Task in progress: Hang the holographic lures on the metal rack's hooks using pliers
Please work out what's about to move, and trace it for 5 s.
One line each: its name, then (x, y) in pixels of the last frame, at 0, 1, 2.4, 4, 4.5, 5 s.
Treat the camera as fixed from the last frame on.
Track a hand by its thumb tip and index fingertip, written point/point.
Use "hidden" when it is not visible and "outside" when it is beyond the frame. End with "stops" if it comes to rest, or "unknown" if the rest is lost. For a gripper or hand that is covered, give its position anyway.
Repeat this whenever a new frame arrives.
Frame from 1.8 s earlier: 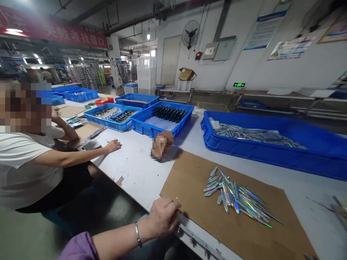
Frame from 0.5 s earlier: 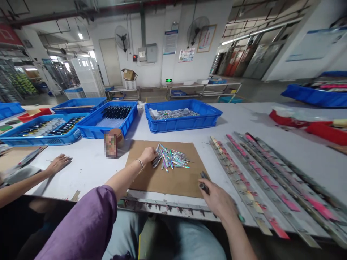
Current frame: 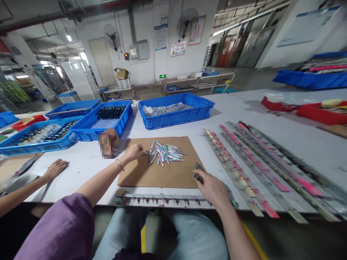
metal T-handle wrench: (198, 173) hidden (226, 219) hidden (217, 245) (222, 235)
holographic fishing lure: (146, 152) (207, 178) (219, 185) (219, 190) stops
holographic fishing lure: hidden hidden hidden hidden (156, 155) (164, 158)
left hand: (141, 152)/(142, 153) (210, 180)/(207, 183) (224, 192)/(217, 195) (173, 163)/(169, 159) (156, 165)/(157, 165) (175, 163)/(170, 164)

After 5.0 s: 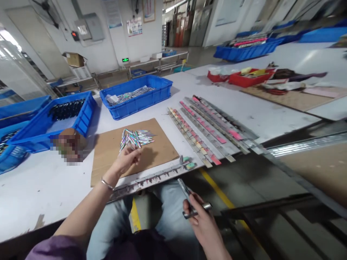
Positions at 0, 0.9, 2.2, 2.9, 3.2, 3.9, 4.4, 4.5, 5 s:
metal T-handle wrench: (188, 196) (179, 187) (180, 187) (190, 194) (184, 200) (171, 191) stops
holographic fishing lure: (132, 148) (169, 160) (174, 163) stops
holographic fishing lure: hidden hidden hidden (122, 154) (122, 153) (158, 163) (165, 168) stops
left hand: (142, 150)/(138, 153) (176, 165)/(173, 167) (171, 170)/(173, 170) (144, 159)/(143, 157) (119, 158)/(118, 160) (163, 166)/(163, 169) (168, 171)/(166, 174) stops
right hand: (190, 195)/(189, 196) (179, 190)/(179, 181) (183, 189)/(181, 179) (186, 196)/(188, 191) (178, 201)/(181, 196) (176, 189)/(171, 191) (175, 188)/(169, 188) (177, 186)/(168, 190) (175, 187)/(166, 191)

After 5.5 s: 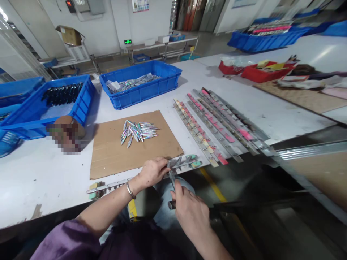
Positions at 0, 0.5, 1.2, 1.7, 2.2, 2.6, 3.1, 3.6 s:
metal T-handle wrench: (173, 186) (174, 187) (177, 188) (174, 197) (166, 190) stops
holographic fishing lure: (130, 142) (130, 142) (130, 142) (128, 145) (141, 153) (153, 162) (157, 166) (158, 166)
left hand: (170, 168)/(167, 170) (172, 170)/(175, 163) (172, 173)/(178, 165) (124, 150)/(124, 153) (148, 158)/(145, 159) (157, 165)/(156, 168) (161, 169)/(159, 172) (162, 170)/(159, 173)
right hand: (176, 189)/(176, 183) (175, 189)/(176, 182) (178, 187)/(176, 185) (173, 199)/(173, 195) (172, 190)/(165, 192) (166, 188)/(161, 187) (172, 187)/(163, 187) (169, 187)/(161, 188)

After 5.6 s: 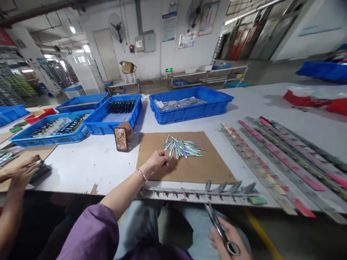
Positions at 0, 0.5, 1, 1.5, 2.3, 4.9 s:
metal T-handle wrench: (218, 226) (203, 212) (197, 209) (201, 212) (203, 213) hidden
holographic fishing lure: (166, 155) (184, 170) (191, 176) (199, 182) (197, 181) (200, 183)
left hand: (169, 157)/(169, 160) (191, 171)/(188, 173) (196, 180)/(193, 182) (203, 187)/(196, 191) (201, 187)/(194, 191) (182, 168)/(180, 169)
right hand: (211, 224)/(214, 218) (213, 216)/(202, 217) (197, 212)/(198, 205) (212, 210)/(198, 207) (204, 216)/(204, 207) unknown

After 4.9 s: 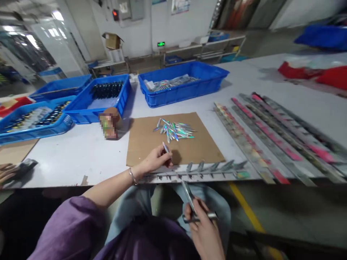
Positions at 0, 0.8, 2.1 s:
holographic fishing lure: (166, 149) (181, 168) (178, 167)
left hand: (172, 154)/(171, 155) (182, 173)/(178, 174) (179, 171)/(176, 173)

